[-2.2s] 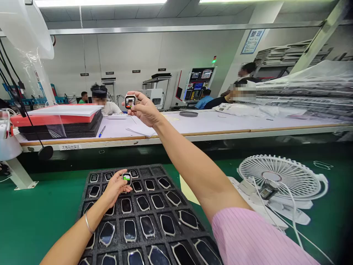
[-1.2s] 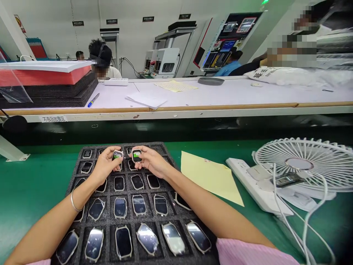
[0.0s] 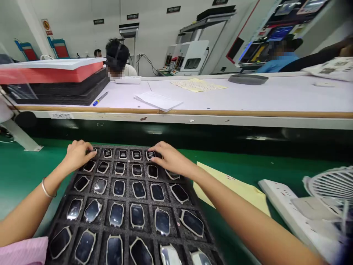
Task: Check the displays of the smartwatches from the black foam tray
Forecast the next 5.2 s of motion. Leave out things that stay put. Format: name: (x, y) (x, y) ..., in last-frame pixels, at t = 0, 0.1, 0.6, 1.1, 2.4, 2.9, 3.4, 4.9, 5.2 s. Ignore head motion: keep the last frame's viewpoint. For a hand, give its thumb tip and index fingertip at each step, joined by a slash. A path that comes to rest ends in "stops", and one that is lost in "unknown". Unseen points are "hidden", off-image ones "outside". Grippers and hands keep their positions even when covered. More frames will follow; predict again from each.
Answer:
silver smartwatch with black screen: (89, 166) (89, 167) (88, 156) (111, 163) (109, 166) (111, 166) (116, 175) (122, 172) (123, 172)
silver smartwatch with black screen: (103, 167) (103, 167) (109, 161) (124, 169) (129, 179) (128, 185) stops
left hand: (95, 152)/(92, 151) (90, 162)/(85, 162) (91, 156)/(90, 154) (114, 167)/(114, 160) (106, 158)/(110, 155) (106, 159)/(112, 158) (117, 166)/(120, 165) (122, 178)/(124, 160) (123, 178)/(125, 159)
right hand: (152, 158)/(147, 151) (131, 166)/(127, 162) (104, 166)/(105, 163) (121, 172)/(119, 163) (123, 172)/(124, 170) (125, 193)/(120, 174) (122, 168)/(115, 166) (124, 169)/(125, 169) (124, 167)/(125, 168)

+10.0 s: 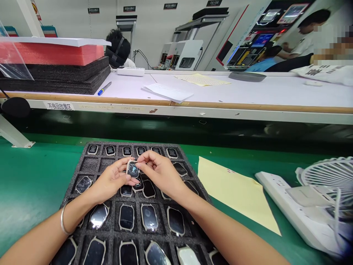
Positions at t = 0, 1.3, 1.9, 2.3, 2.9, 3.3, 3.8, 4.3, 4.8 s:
silver smartwatch with black screen: (133, 169) (114, 160) (112, 162) (113, 163) (112, 164) (112, 163) (112, 164) (112, 163) (67, 222)
silver smartwatch with black screen: (138, 185) (133, 168) (130, 169) (128, 175) stops
left hand: (135, 175)/(137, 159) (111, 150)/(116, 150) (120, 165)/(119, 153) (121, 167)/(120, 156) (121, 167)/(119, 157) (121, 167)/(118, 158) (119, 167)/(118, 157) (120, 167)/(119, 157) (82, 238)/(97, 184)
right hand: (137, 163)/(137, 164) (134, 172)/(129, 159) (131, 173)/(125, 163) (129, 178)/(124, 168) stops

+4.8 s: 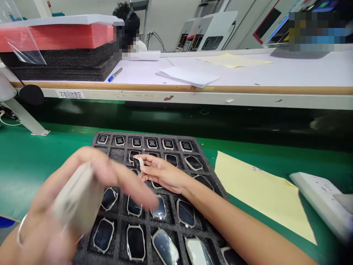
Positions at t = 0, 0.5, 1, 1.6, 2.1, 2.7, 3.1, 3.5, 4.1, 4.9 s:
silver smartwatch with black screen: (79, 199) hidden hidden (124, 154) stops
silver smartwatch with black screen: (138, 163) (138, 165) (139, 163) (141, 158) (141, 158) (140, 158) (140, 158) (143, 155) (140, 158) (139, 158)
right hand: (138, 169)/(134, 159) (138, 169)/(134, 159) (140, 167)/(135, 158) (143, 162)/(137, 152) (144, 162)/(137, 150) (144, 162)/(136, 149) (143, 163)/(135, 151) (146, 158)/(138, 149) (144, 162)/(136, 152) (144, 163)/(135, 151)

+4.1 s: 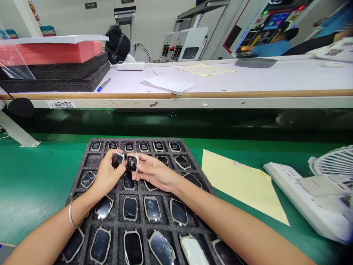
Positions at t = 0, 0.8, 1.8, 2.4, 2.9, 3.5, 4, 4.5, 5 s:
silver smartwatch with black screen: (117, 160) (116, 159) (117, 160) (117, 159) (117, 160) (117, 160) (122, 157) (125, 160) (126, 161)
silver smartwatch with black screen: (132, 163) (131, 163) (132, 163) (132, 162) (133, 164) (132, 163) (139, 157) stops
left hand: (125, 162)/(122, 153) (125, 161)/(121, 152) (127, 162)/(124, 153) (125, 162)/(123, 152) (126, 163)/(124, 152) (127, 162)/(124, 152) (122, 155)/(121, 148) (125, 161)/(125, 152) (126, 163)/(127, 153)
right hand: (136, 166)/(128, 156) (136, 167)/(128, 156) (136, 167)/(127, 156) (136, 167)/(128, 155) (137, 168)/(128, 155) (137, 168)/(128, 156) (140, 154)/(135, 150) (141, 165)/(135, 152) (139, 161)/(135, 153)

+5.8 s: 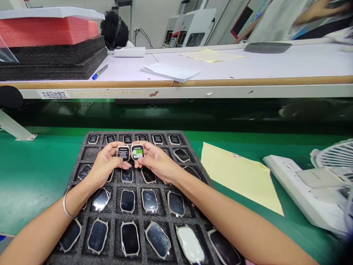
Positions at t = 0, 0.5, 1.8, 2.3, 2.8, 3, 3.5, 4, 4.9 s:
silver smartwatch with black screen: (124, 153) (125, 156) (124, 153) (120, 141) (111, 117) (115, 118) (118, 123) (127, 131) (97, 116)
silver smartwatch with black screen: (137, 152) (139, 153) (138, 152) (146, 164) (156, 130) (159, 119) (155, 124) (150, 131) (181, 126)
right hand: (136, 161)/(132, 145) (137, 152)/(134, 146) (137, 160)/(133, 146) (148, 183)/(140, 147) unknown

